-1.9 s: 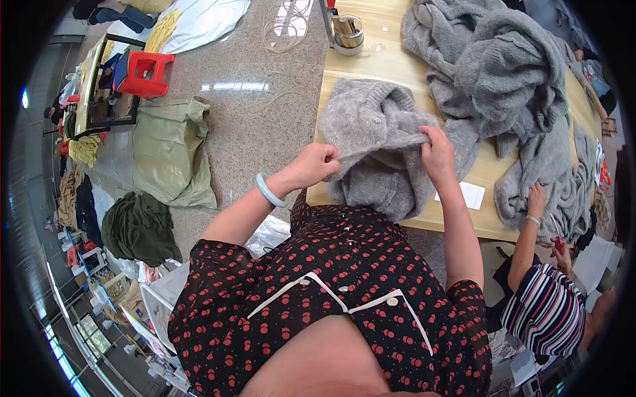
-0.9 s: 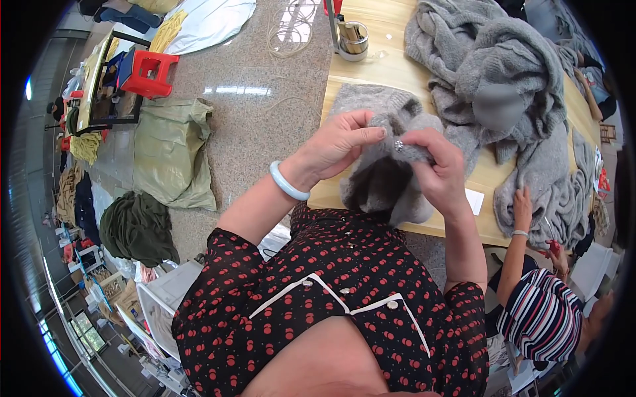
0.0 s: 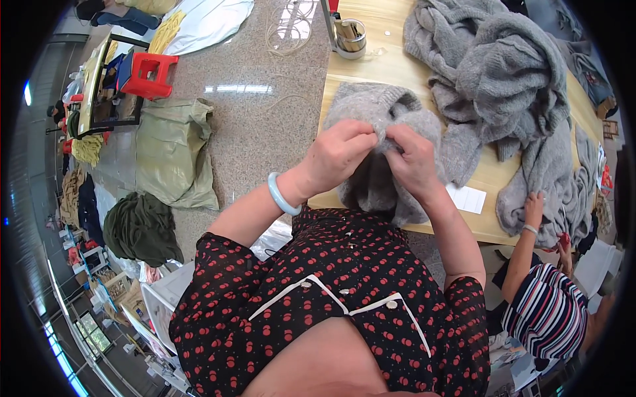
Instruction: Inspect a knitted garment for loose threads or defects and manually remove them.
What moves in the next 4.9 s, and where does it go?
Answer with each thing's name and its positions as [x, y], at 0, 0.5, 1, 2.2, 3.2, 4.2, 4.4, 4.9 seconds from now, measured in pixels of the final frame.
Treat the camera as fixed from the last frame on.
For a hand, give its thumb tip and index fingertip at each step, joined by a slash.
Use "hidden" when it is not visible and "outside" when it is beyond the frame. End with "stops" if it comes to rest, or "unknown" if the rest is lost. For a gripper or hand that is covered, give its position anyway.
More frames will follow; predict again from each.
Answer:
left hand: [370, 146]/[376, 139] [361, 144]/[371, 134] [366, 139]/[374, 133] [369, 134]/[369, 136] [367, 134]/[369, 130] [355, 170]/[353, 172] [353, 154]/[346, 134] [348, 147]/[354, 134]
right hand: [392, 148]/[387, 133] [389, 144]/[374, 124] [391, 140]/[382, 128] [394, 144]/[387, 129] [389, 136]/[385, 125] [395, 188]/[386, 177] [395, 141]/[394, 122] [405, 163]/[413, 135]

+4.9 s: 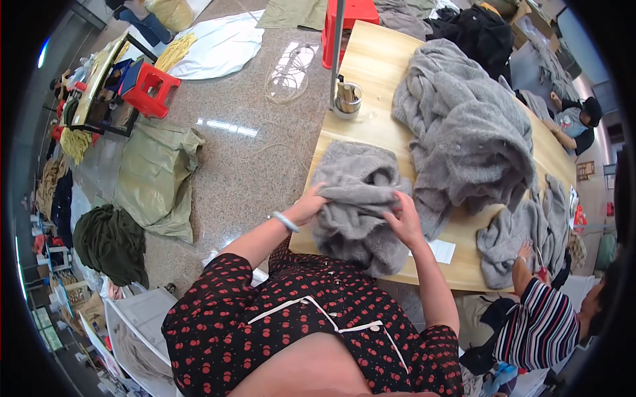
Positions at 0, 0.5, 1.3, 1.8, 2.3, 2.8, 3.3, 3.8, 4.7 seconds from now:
grey knitted cardigan: [360, 203] [320, 206] [263, 219] hidden hidden hidden hidden hidden hidden
grey knitted cardigan: [477, 159] [477, 159] [477, 159] [477, 159] [477, 159] [485, 171] [520, 217] [480, 251] [383, 246]
left hand: [333, 199]/[339, 188] [286, 242]/[273, 185] [241, 207]/[245, 209] outside [324, 148]/[324, 154] [440, 161]/[433, 144] [426, 179]/[434, 170] [374, 166]/[383, 159] [409, 204]/[400, 187]
right hand: [382, 217]/[392, 192] [318, 223]/[315, 198] [364, 249]/[369, 245] [400, 213]/[405, 208] [432, 160]/[452, 139] [487, 146]/[485, 138] unknown

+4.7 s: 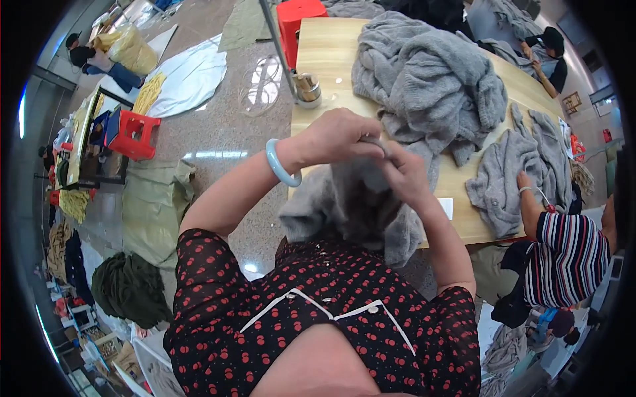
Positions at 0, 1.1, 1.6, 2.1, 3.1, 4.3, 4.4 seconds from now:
grey knitted cardigan: [363, 203] [347, 200] [349, 194] [340, 188] [363, 193] [348, 194] [348, 194]
left hand: [374, 155]/[362, 142] [333, 167]/[336, 164] [330, 168]/[330, 166] [274, 139]/[287, 131] [342, 151]/[344, 152] [325, 167]/[336, 157] [325, 166]/[335, 156]
right hand: [379, 161]/[378, 150] [338, 170]/[339, 160] [341, 171]/[342, 163] [389, 181]/[397, 182] [393, 175]/[384, 164] [350, 160]/[341, 149] [350, 160]/[338, 149]

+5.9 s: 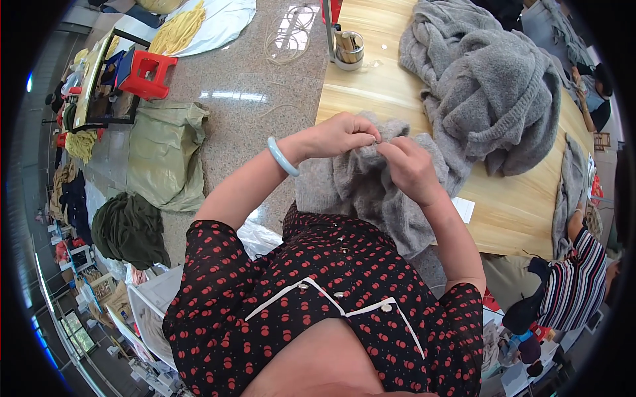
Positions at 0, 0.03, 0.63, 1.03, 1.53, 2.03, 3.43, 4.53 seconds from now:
grey knitted cardigan: [376, 184] [376, 184] [378, 178] [398, 173] [388, 178] [379, 176] [380, 186] [377, 180]
left hand: [372, 143]/[375, 144] [373, 141]/[376, 143] [364, 122]/[368, 112] [402, 158]/[403, 153] [348, 160]/[345, 161] [333, 166]/[332, 162] [381, 151]/[385, 146] [364, 152]/[373, 145]
right hand: [394, 150]/[386, 143] [394, 149]/[387, 143] [403, 142]/[399, 134] [447, 122]/[445, 105] [437, 155]/[435, 147] [430, 164]/[428, 154] [403, 162]/[398, 148] [391, 153]/[381, 137]

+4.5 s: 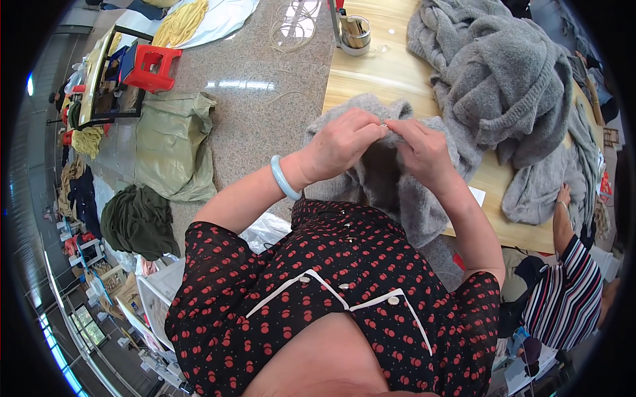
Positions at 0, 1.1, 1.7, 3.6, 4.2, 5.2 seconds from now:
left hand: [372, 138]/[381, 131] [376, 123]/[377, 121] [371, 135]/[370, 126] [368, 163]/[367, 157] [394, 127]/[392, 125] [379, 127]/[378, 119]
right hand: [400, 140]/[389, 123] [391, 129]/[388, 115] [392, 136]/[389, 119] [455, 150]/[453, 139] [438, 170]/[430, 148] [405, 135]/[394, 116]

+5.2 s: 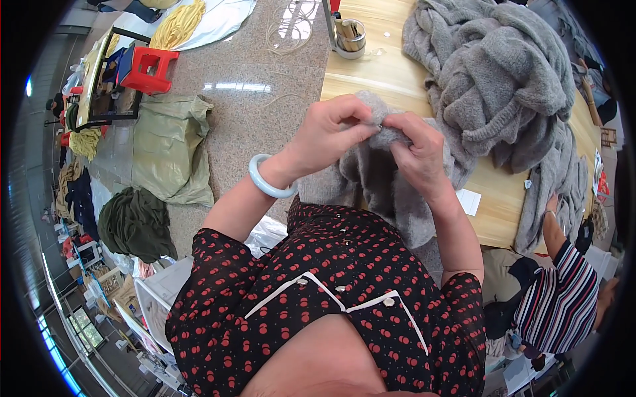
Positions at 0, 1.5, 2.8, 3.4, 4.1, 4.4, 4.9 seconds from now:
grey knitted cardigan: [383, 169] [376, 159] [380, 158] [378, 154] [381, 159] [398, 164] [389, 168]
left hand: [371, 133]/[370, 125] [362, 119]/[366, 114] [371, 114]/[377, 97] [372, 134]/[362, 123] [345, 144]/[343, 147] [363, 122]/[363, 118] [387, 119]/[390, 118]
right hand: [397, 140]/[386, 122] [380, 127]/[376, 113] [401, 126]/[393, 108] [397, 117]/[392, 100] [434, 135]/[429, 126] [466, 143]/[463, 129] [422, 150]/[412, 131]

